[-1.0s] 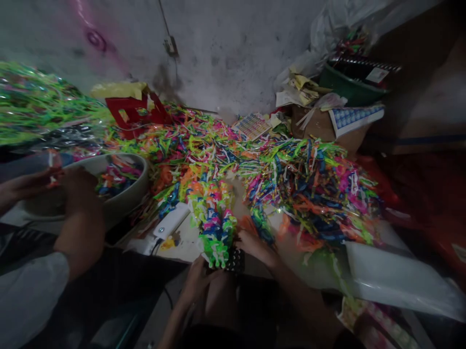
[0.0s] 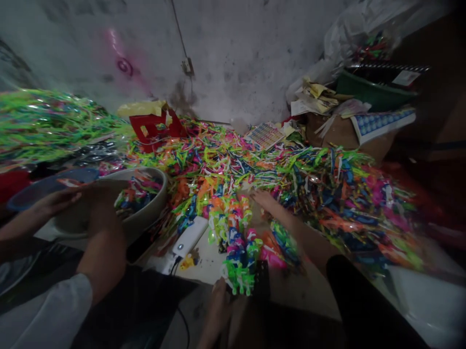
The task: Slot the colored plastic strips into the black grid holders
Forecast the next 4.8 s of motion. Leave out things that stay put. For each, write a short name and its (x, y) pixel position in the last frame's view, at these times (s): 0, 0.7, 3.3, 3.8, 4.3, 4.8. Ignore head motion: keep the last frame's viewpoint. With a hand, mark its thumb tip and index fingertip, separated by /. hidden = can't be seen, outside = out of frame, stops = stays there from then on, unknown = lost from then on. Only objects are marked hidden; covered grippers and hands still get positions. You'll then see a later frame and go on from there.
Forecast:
yellow-green plastic strip: (245, 189) (279, 253) (276, 252) (269, 254) stops
pink plastic strip: (273, 258) (273, 258) (273, 258) (273, 258) (276, 236) (281, 243)
left hand: (239, 295)/(236, 282) (243, 297)/(237, 282) (247, 296)/(240, 283) (247, 296)/(239, 283) (246, 301)/(236, 285) (246, 300)/(237, 285)
right hand: (249, 200)/(247, 196) (261, 267)/(262, 265) (264, 260)/(259, 257) (295, 269)/(294, 270) (292, 267)/(294, 263) (272, 267)/(275, 262)

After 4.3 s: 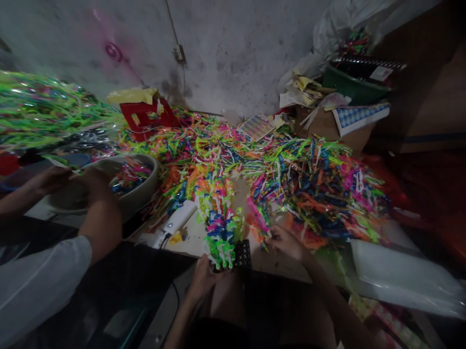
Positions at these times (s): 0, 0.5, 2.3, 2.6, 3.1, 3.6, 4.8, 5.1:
pink plastic strip: (257, 215) (261, 221) (248, 224) (249, 223) (247, 218) stops
orange plastic strip: hidden hidden hidden hidden (260, 230) (253, 234) (240, 232) (239, 231)
right hand: (266, 239)/(269, 236) (249, 239)/(253, 236) (246, 243)/(243, 243) (253, 239)/(249, 238) (266, 228)/(266, 231) (241, 246)/(241, 248) (240, 244)/(238, 246) (239, 241)/(239, 247)

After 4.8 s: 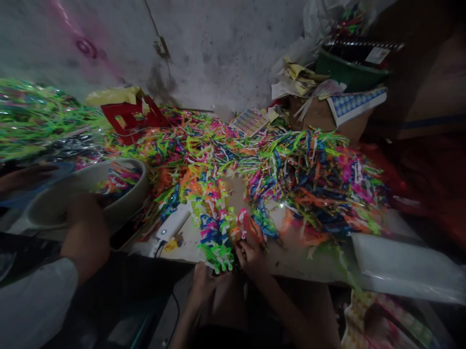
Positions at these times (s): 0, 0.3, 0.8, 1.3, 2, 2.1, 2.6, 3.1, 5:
orange plastic strip: (254, 230) (254, 230) (254, 230) (254, 230) (254, 230) (254, 230) (254, 230) (252, 231) (240, 229)
right hand: (238, 247)/(236, 248) (237, 243)/(237, 249) (237, 241)/(237, 249) (237, 239)/(239, 246) (238, 249)/(234, 245) (238, 249)/(234, 248) (257, 242)/(256, 240) (263, 244)/(261, 243) (240, 245)/(236, 240)

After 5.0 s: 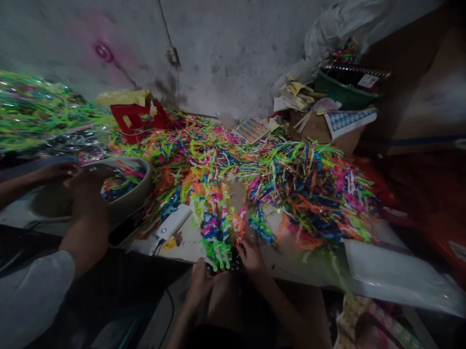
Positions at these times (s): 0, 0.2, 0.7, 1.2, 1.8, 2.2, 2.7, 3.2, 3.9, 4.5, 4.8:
orange plastic strip: hidden hidden hidden (260, 223) (250, 230) (250, 227) (242, 230) stops
blue plastic strip: hidden hidden hidden hidden hidden hidden hidden hidden (273, 221) (242, 239) (238, 237)
right hand: (238, 246)/(235, 241) (238, 245)/(234, 241) (255, 247)/(251, 244) (251, 243)/(254, 241) (242, 245)/(242, 243) (241, 243)/(241, 243) (243, 245)/(240, 244) (251, 243)/(247, 241) (269, 239)/(270, 240) (237, 252)/(234, 247) (237, 252)/(233, 246)

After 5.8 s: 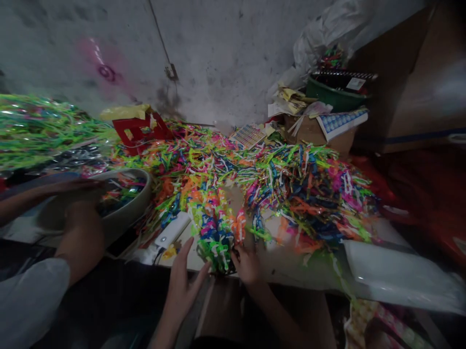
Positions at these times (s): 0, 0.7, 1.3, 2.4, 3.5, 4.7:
black grid holder: (224, 262) (230, 259) (233, 260) stops
green plastic strip: hidden hidden (282, 227) (251, 234) (240, 238) (239, 236)
left hand: (210, 262)/(198, 240) (224, 252)/(226, 239) (238, 288)/(241, 274) (265, 286)/(256, 264) (262, 285)/(255, 266) (263, 288)/(258, 262)

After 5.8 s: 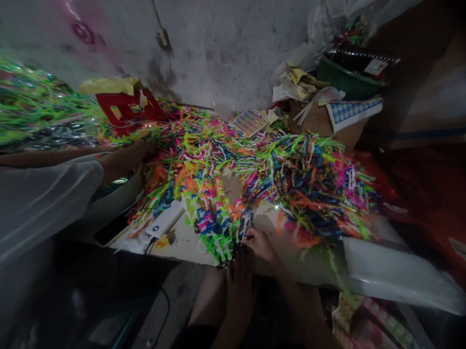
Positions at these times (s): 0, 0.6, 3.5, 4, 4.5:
bunch of pink and blue strips: hidden hidden (255, 197) (258, 209) (262, 224)
left hand: (258, 281)/(252, 257) (256, 282)/(253, 257) (270, 284)/(273, 280) (265, 273)/(268, 273) (266, 268)/(266, 254)
right hand: (242, 241)/(245, 241) (242, 244)/(242, 242) (258, 210)/(260, 194) unknown

